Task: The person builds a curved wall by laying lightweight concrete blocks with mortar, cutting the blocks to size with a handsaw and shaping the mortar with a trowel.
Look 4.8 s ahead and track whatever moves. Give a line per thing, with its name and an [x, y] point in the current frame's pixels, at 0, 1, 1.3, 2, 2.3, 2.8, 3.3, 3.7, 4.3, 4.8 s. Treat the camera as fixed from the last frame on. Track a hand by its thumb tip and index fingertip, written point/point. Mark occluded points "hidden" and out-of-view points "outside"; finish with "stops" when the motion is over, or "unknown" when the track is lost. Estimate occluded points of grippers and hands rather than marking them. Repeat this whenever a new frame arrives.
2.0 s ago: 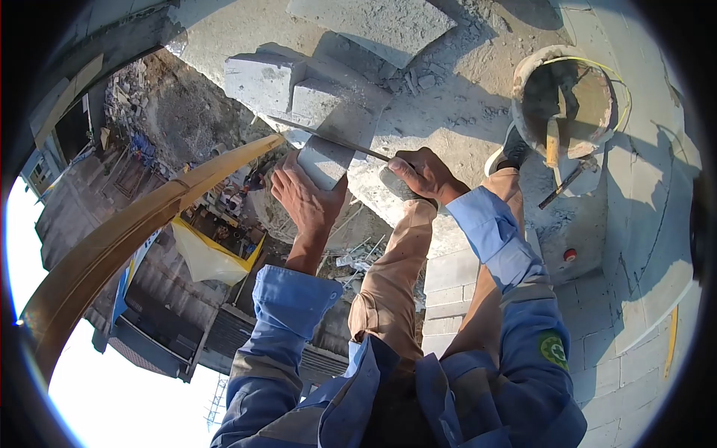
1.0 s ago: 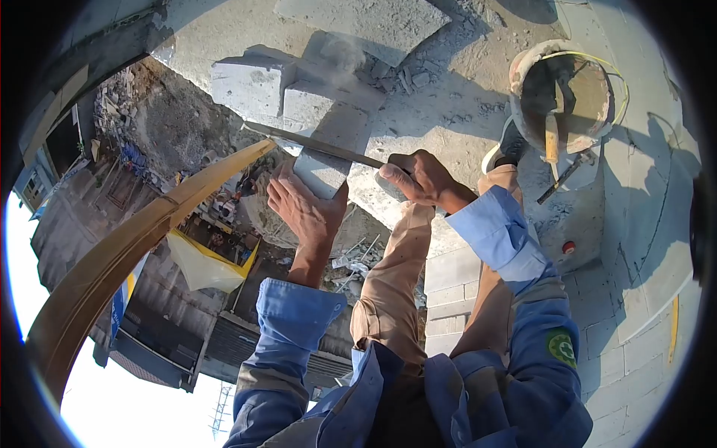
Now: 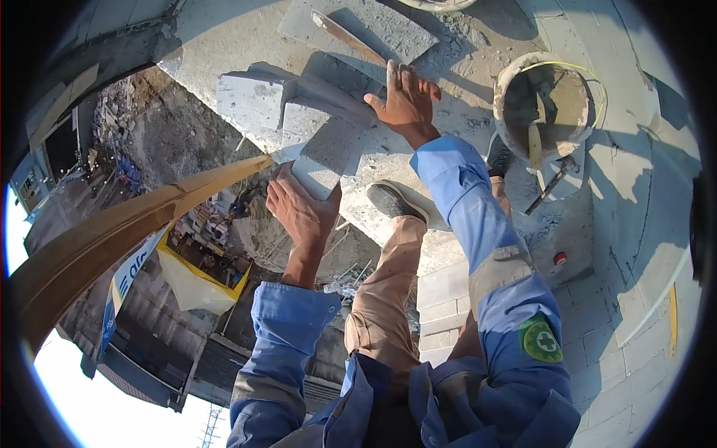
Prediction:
small cut concrete block: [328, 155] [677, 139] [674, 125] [679, 133] hidden hidden hidden hidden [677, 124] [675, 142]
machete with reddish handle: [361, 47] [389, 50] stops
left hand: [335, 185]/[287, 162] [650, 104]/[642, 106] [644, 99]/[644, 101] [653, 108]/[643, 108] [666, 117]/[651, 112] [670, 129]/[670, 123] [666, 116]/[670, 114] [668, 116]/[673, 111] [648, 97]/[650, 99] [630, 117]/[637, 123]

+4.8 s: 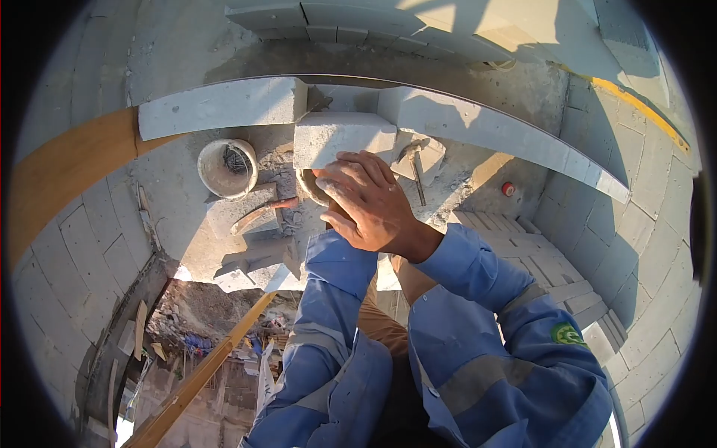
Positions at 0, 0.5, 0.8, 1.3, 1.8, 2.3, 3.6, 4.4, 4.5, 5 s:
small cut concrete block: [342, 138] [339, 200] [299, 281] [266, 297] [264, 293] [269, 291] stops
machete with reddish handle: [263, 209] [263, 209] [263, 209] [267, 216] [262, 295] [259, 304] [267, 291] [269, 292] [266, 283] [267, 271]
left hand: [331, 154]/[352, 131] [319, 228]/[320, 202] [303, 303]/[288, 298] [280, 302]/[260, 312] [277, 297]/[255, 303] stops
right hand: [330, 224]/[320, 186] [353, 214]/[343, 165] [307, 247]/[307, 226] [280, 219]/[275, 206] [288, 297]/[289, 291] [283, 305]/[284, 301] [291, 292]/[289, 287] [292, 293]/[291, 287] [291, 285]/[289, 280] [289, 274]/[288, 269]

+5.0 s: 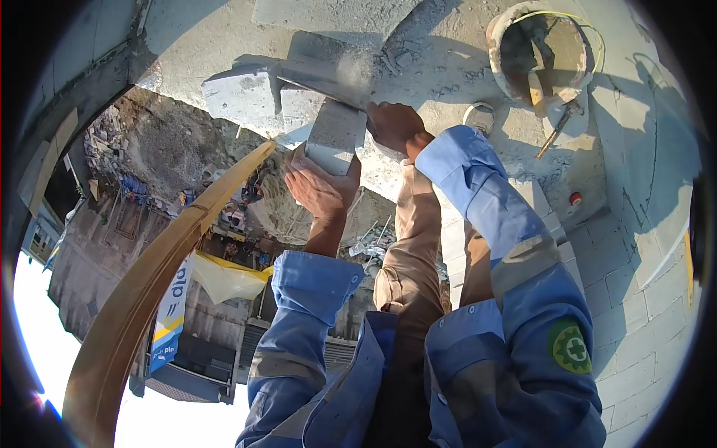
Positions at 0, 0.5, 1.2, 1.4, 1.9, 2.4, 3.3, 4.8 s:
machete with reddish handle: [338, 100] [339, 113] [341, 102] [341, 109] [345, 106] [342, 118] [387, 117] [322, 153]
right hand: [375, 127]/[377, 118] [383, 135]/[386, 127] [384, 121]/[388, 113] [382, 122]/[386, 114] [384, 126]/[389, 118] [390, 140]/[394, 134] [408, 139]/[414, 133] [377, 154]/[379, 145]

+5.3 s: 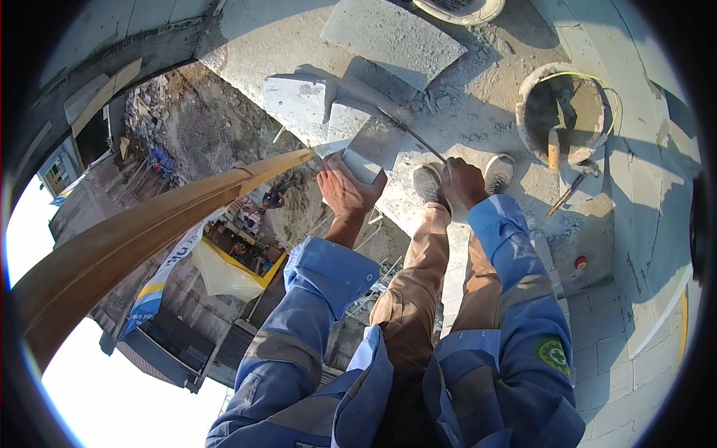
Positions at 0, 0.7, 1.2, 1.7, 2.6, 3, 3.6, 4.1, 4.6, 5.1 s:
machete with reddish handle: [417, 137] [352, 156] [429, 142] [360, 153] [382, 163] [375, 156] [383, 157] [376, 153] [375, 133] [375, 138]
right hand: [442, 174]/[447, 172] [400, 176]/[406, 171] [453, 181]/[461, 184] [403, 180]/[413, 178] [418, 196]/[429, 194] [409, 190]/[421, 187] [417, 189]/[424, 184] [414, 182]/[420, 179] [407, 164]/[411, 159] [416, 168]/[416, 161]

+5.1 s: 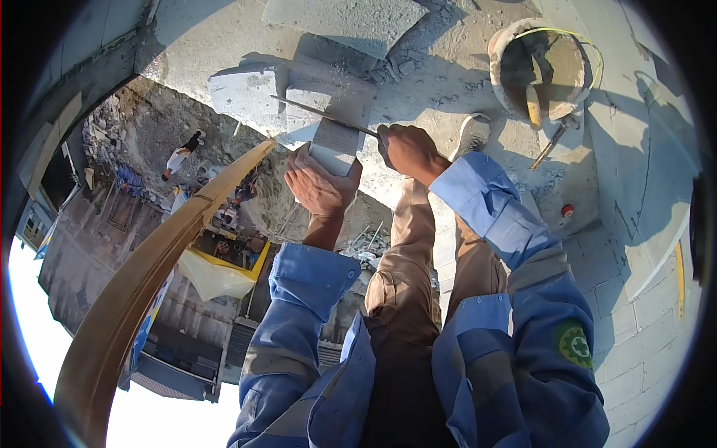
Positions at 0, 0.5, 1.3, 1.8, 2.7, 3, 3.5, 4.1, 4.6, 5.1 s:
machete with reddish handle: [339, 121] [352, 129] [356, 120] [341, 111] [344, 114] [334, 97] [345, 110] [342, 99] [348, 122] [363, 109]
right hand: [390, 146]/[388, 138] [403, 156]/[404, 147] [397, 149]/[400, 141] [385, 136]/[385, 128] [387, 137]/[389, 134] [372, 122]/[376, 118] [386, 132]/[390, 125] [378, 122]/[382, 117] [394, 152]/[400, 147] [396, 141]/[403, 138]

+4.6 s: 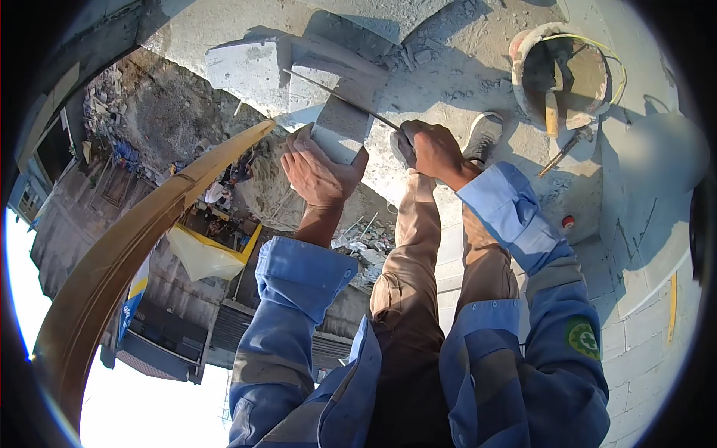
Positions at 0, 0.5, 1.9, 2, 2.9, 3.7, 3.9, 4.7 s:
small cut concrete block: [343, 125] [345, 123] [345, 120] [346, 117] [351, 122] [685, 162] hidden hidden
machete with reddish handle: [356, 106] [373, 94] [361, 82] [364, 85] [407, 18] stops
left hand: [356, 147]/[310, 123] [357, 145]/[309, 124] [354, 147]/[310, 125] [355, 146]/[310, 123] [357, 152]/[312, 132] [663, 114]/[651, 111] unknown
right hand: [404, 143]/[411, 138] [406, 132]/[414, 129] [395, 115]/[401, 110] [399, 110]/[406, 105] [477, 211]/[486, 197] unknown

